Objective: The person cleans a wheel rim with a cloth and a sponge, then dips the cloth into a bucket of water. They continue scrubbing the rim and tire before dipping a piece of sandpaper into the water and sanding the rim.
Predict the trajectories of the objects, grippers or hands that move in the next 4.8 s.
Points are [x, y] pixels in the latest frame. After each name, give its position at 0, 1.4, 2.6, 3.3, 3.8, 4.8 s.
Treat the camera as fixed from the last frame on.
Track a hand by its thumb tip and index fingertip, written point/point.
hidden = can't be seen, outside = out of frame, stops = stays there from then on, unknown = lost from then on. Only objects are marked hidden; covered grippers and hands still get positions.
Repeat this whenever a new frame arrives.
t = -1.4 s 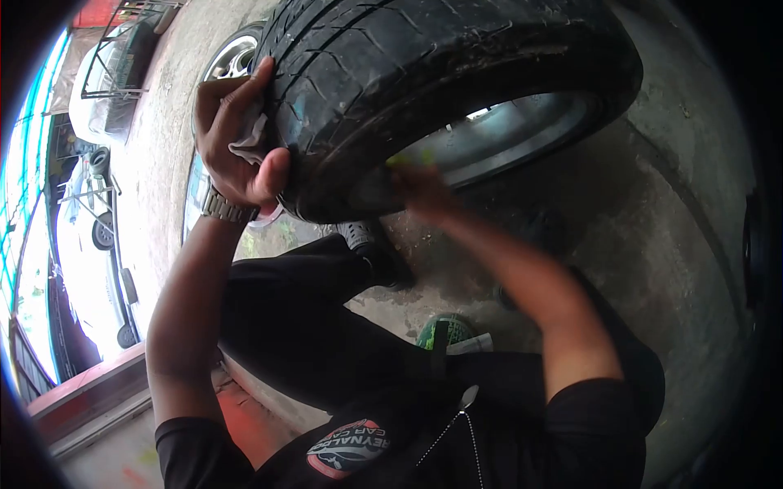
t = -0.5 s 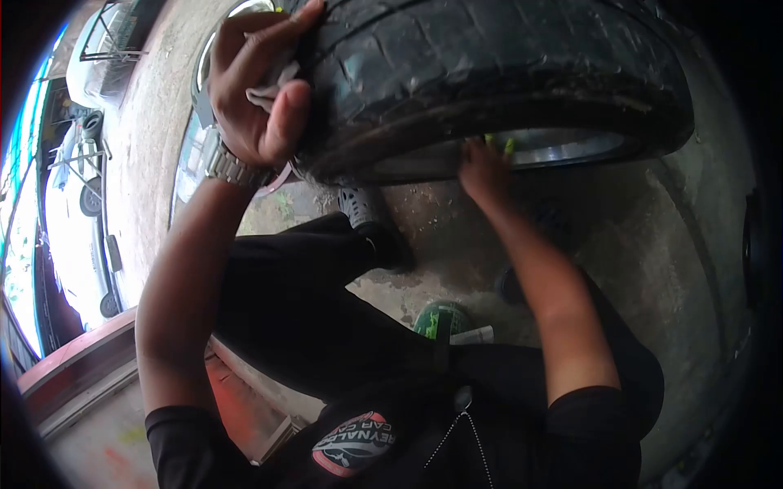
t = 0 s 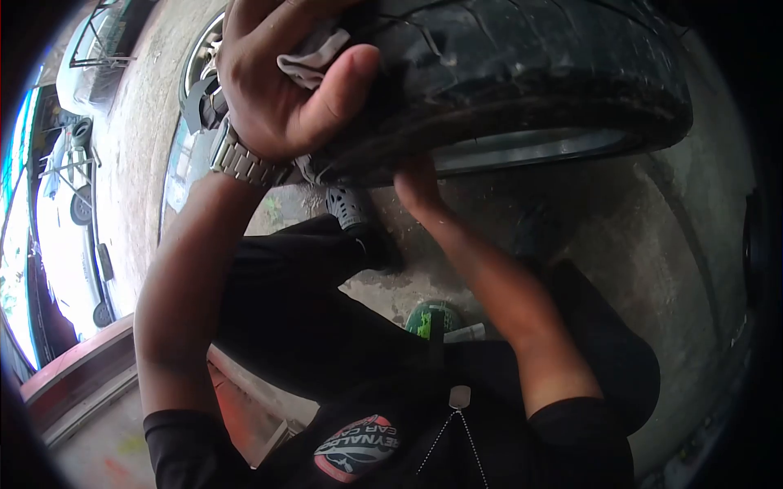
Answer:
black tire with silver rim: [489, 83] [520, 100] [477, 104] [483, 110] [499, 103] [478, 91]
white cloth: [312, 59] [441, 2] [319, 99] [320, 93] [368, 64] [380, 58]
left hand: [389, 66]/outside [576, 12]/outside [372, 53]/[365, 24] [365, 45]/[366, 20] [419, 23]/outside [426, 23]/outside
right hand: [398, 143]/[397, 138] [430, 147]/[431, 145] [444, 158]/[441, 153] [441, 153]/[439, 141] [481, 137]/[479, 126] [472, 133]/[474, 120]

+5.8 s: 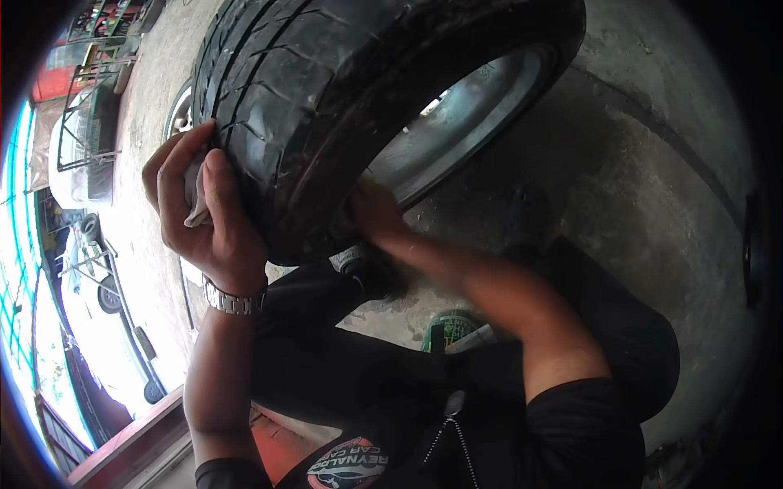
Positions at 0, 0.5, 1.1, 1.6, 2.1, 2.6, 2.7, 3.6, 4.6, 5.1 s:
black tire with silver rim: [379, 110] [372, 123] [384, 121] [399, 81] [400, 127] stops
white cloth: [197, 196] [193, 214] [199, 212] [206, 192] [194, 225] [263, 236] [261, 236] [239, 240] [206, 270] [218, 259]
dark sandpaper piece: hidden hidden hidden hidden [430, 291] [191, 115] [201, 112] [192, 153] hidden hidden
dark sandpaper piece with yellow corner: hidden hidden hidden hidden hidden hidden hidden [227, 216] [190, 237] [199, 225]
left hand: [207, 154]/[203, 122] [205, 171]/[195, 145] [216, 171]/[205, 148] [221, 148]/[205, 128] [124, 173]/[153, 164] [258, 219]/[259, 224] [278, 216]/[274, 214] [222, 227]/[221, 215] [187, 249]/[191, 241] [204, 235]/[207, 232]
right hand: [349, 192]/[347, 188] [394, 173]/[387, 168] [397, 182]/[393, 179] [424, 155]/[423, 153] [439, 310]/[432, 263] [182, 121]/[174, 87] [195, 122]/[193, 89] [181, 155]/[180, 135] [193, 243]/[200, 234] [187, 230]/[191, 217]

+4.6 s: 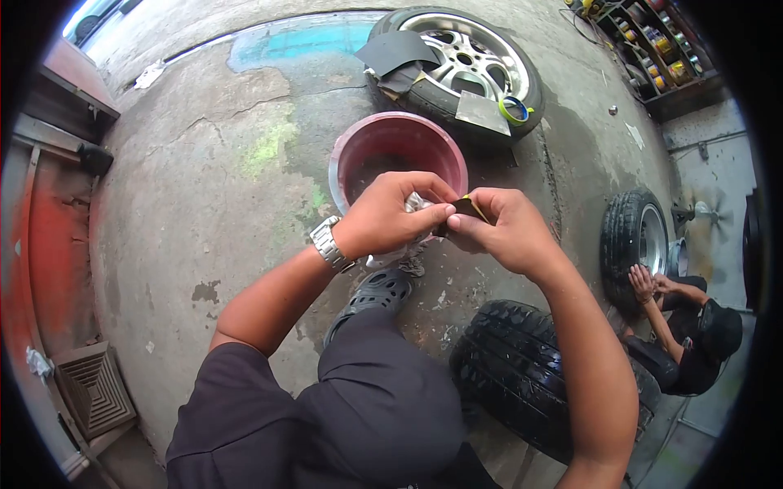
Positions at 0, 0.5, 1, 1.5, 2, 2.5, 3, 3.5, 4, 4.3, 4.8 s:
black tire with silver rim: [526, 373] [526, 373] [526, 373] [526, 373] [526, 373] [526, 373] [526, 373] [556, 396] [548, 358] [538, 342] [538, 347]
white cloth: [406, 242] [416, 247] [370, 212] [426, 197] [478, 296] [525, 409] outside outside [611, 427] [610, 412] [609, 418]
dark sandpaper piece with yellow corner: [465, 213] [486, 238] [551, 279] [638, 421] outside outside outside [551, 485] hidden hidden hidden
left hand: [452, 216]/[449, 203] [460, 231]/[454, 223] [369, 210]/[371, 203] [429, 186]/[436, 180] outside [549, 437]/[551, 429] outside/[571, 485] outside/[625, 487] [607, 433]/[632, 415] [609, 426]/[633, 393] [609, 432]/[636, 397]
right hand: [454, 219]/[459, 220] [490, 228]/[496, 220] [564, 270]/[556, 249] [631, 440]/[648, 418] outside outside outside outside/[558, 479] [512, 374]/[527, 366] [500, 378]/[515, 362] [508, 381]/[517, 369]

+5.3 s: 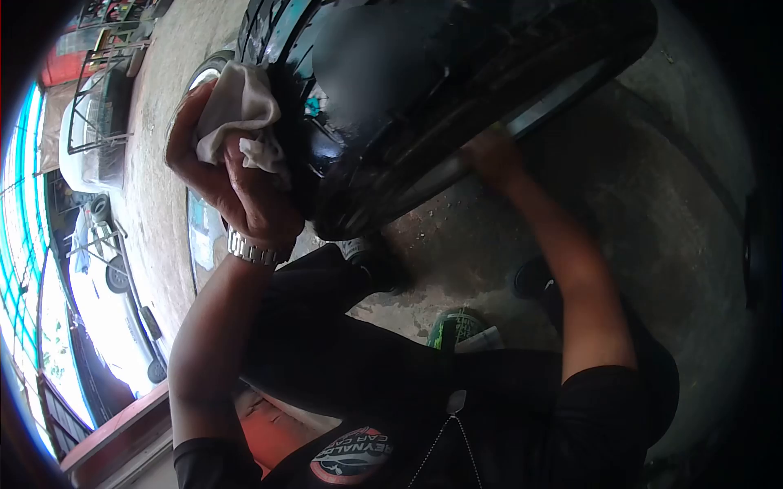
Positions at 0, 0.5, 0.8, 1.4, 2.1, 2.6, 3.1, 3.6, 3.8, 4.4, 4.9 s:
black tire with silver rim: [440, 92] [440, 97] [437, 104] [410, 107] [435, 111] [442, 106] [460, 99] [464, 100] [458, 99] [456, 99] [465, 82]
white cloth: [242, 120] [237, 119] [237, 136] [230, 136] [248, 119] [244, 132] [253, 115] [259, 126] [253, 127] [246, 132] [248, 114]
left hand: [227, 129]/[184, 98] [221, 137]/[179, 104] [229, 153]/[182, 119] [218, 152]/[183, 120] [235, 138]/[183, 104] [226, 154]/[175, 116] [238, 122]/[186, 89] [236, 132]/[180, 87] [227, 134]/[183, 90] [219, 94]/[189, 68] [221, 133]/[180, 91]
right hand: [468, 149]/[462, 130] [406, 167]/[402, 140] [451, 155]/[452, 145] [440, 158]/[436, 147] [424, 152]/[420, 148] [429, 153]/[427, 147] [406, 161]/[406, 146] [443, 151]/[438, 145] [429, 163]/[425, 162] [432, 156]/[432, 153] [434, 151]/[438, 153]

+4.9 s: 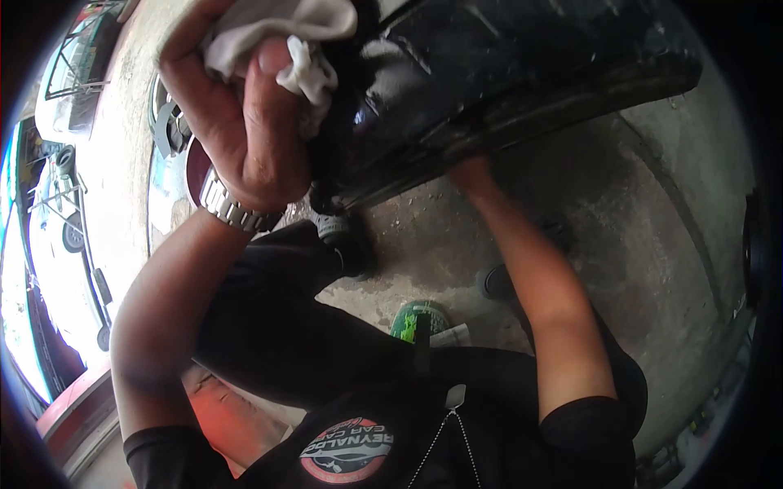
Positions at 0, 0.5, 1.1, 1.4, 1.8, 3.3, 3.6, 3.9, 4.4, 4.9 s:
black tire with silver rim: [495, 79] [492, 77] [481, 81] [484, 95] [485, 102] [497, 104] [515, 87] [510, 81] [510, 60] [554, 17]
white cloth: [288, 43] [283, 43] [268, 47] [262, 49] [261, 33] [272, 41] [288, 32] [279, 31] [263, 43] [270, 27]
left hand: [254, 51]/outside [256, 55]/[200, 2] [240, 56]/outside [240, 63]/[192, 5] [252, 34]/outside [258, 55]/[200, 8] [267, 55]/outside [265, 55]/outside [253, 65]/[219, 5] [267, 63]/outside
right hand: [433, 140]/[436, 142] [426, 147]/[427, 137] [427, 142]/[430, 140] [430, 132]/[429, 127] [401, 148]/[400, 136] [428, 142]/[425, 137] [423, 144]/[421, 135] [426, 146]/[423, 141] [427, 154]/[426, 149] [443, 137]/[447, 128]

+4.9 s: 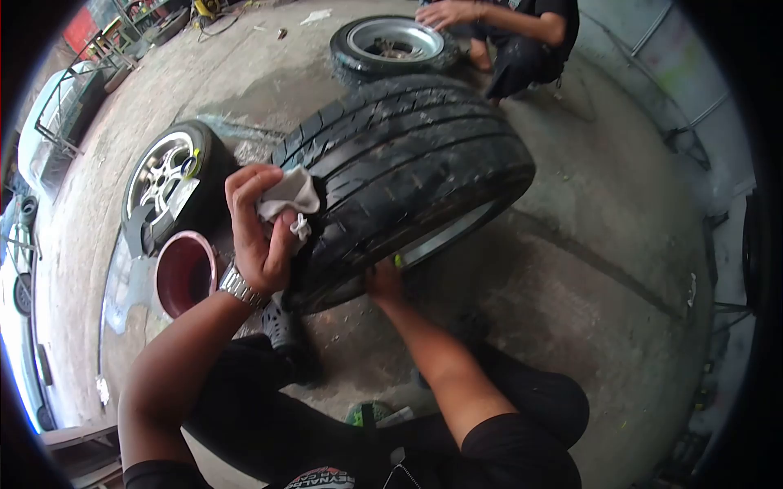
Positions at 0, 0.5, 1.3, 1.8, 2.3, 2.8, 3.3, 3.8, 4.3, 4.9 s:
black tire with silver rim: [404, 189] [405, 188] [397, 185] [393, 183] [396, 182] [386, 180] [385, 180] [385, 180] [390, 204] [370, 245]
white cloth: [291, 198] [294, 199] [292, 198] [291, 198] [291, 198] [292, 199] [291, 199] [290, 199] [282, 196] [264, 181]
right hand: [368, 262]/[370, 255] [366, 264]/[370, 254] [361, 268]/[366, 252] [362, 268]/[367, 251] [361, 269]/[367, 252] [360, 270]/[366, 251] [360, 270]/[366, 252] [360, 270]/[366, 251] [363, 260]/[368, 245] [569, 201]/[563, 219]

